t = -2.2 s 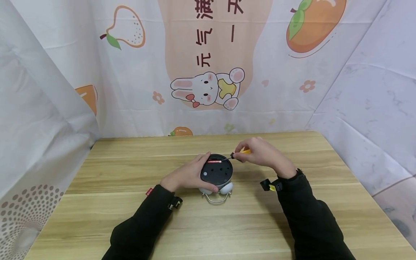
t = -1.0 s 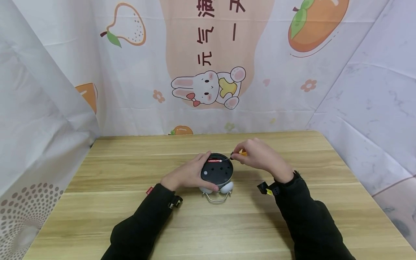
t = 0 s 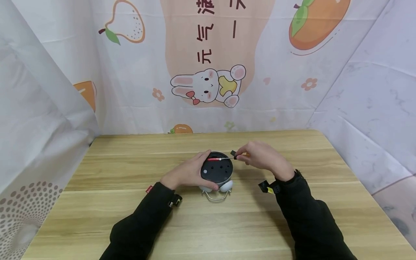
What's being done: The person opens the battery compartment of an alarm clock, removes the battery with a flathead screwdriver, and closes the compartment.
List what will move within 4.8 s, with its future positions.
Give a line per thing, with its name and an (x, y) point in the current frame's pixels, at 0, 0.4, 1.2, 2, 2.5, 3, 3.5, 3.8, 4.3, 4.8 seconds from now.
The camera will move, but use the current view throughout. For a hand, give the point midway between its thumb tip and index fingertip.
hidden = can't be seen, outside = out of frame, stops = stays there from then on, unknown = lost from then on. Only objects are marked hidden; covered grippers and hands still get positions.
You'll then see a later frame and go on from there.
yellow-handled flathead screwdriver: (241, 155) (239, 159) (237, 156) (237, 158) (237, 158) (242, 152) (244, 150) (244, 151) (251, 154) (255, 163)
right hand: (241, 160) (239, 160) (235, 160) (235, 163) (235, 160) (238, 154) (242, 152) (245, 156) (249, 158) (251, 158)

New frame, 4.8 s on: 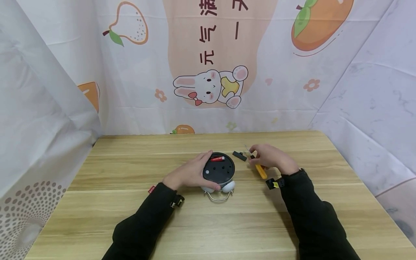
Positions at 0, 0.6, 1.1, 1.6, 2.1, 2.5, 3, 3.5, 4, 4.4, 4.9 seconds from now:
yellow-handled flathead screwdriver: (257, 164) (257, 165) (257, 165) (257, 165) (261, 174) stops
left hand: (220, 169) (220, 169) (220, 169) (220, 169) (220, 169) (220, 169) (220, 169) (220, 169) (220, 169) (221, 163) (224, 161)
right hand: (253, 159) (255, 160) (256, 159) (257, 157) (241, 151) (232, 158) (230, 160) (230, 160) (230, 163) stops

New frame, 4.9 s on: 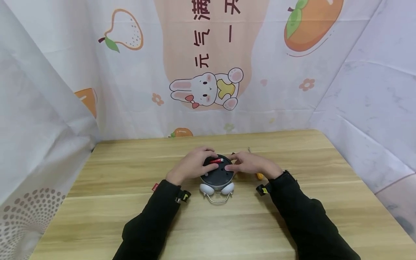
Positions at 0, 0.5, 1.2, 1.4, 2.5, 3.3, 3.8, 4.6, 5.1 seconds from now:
red AA battery: (217, 161) (216, 161) (217, 161) (217, 161) (217, 160) (215, 159) (215, 158) (179, 160) (176, 162)
left hand: (222, 162) (224, 162) (224, 162) (224, 162) (224, 162) (223, 161) (223, 160) (186, 161) (180, 165)

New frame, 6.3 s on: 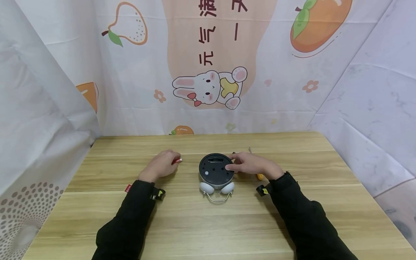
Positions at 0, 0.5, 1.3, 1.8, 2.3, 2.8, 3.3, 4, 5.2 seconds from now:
left hand: (181, 165) (183, 163) (210, 163) (215, 169) stops
right hand: (230, 166) (230, 167) (230, 167) (230, 166) (229, 166) (230, 167) (230, 164) (241, 154) (241, 160)

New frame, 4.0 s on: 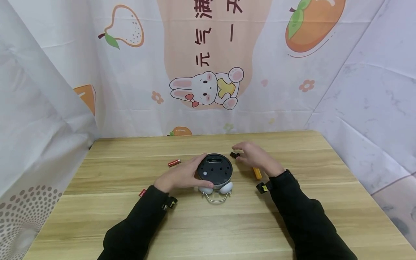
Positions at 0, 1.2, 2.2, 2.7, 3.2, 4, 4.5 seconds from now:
black battery compartment cover: (235, 155) (237, 158) (237, 160) (237, 161) (236, 161) (214, 154) (213, 157)
right hand: (239, 154) (239, 159) (239, 161) (239, 165) (237, 165) (219, 155) (216, 158)

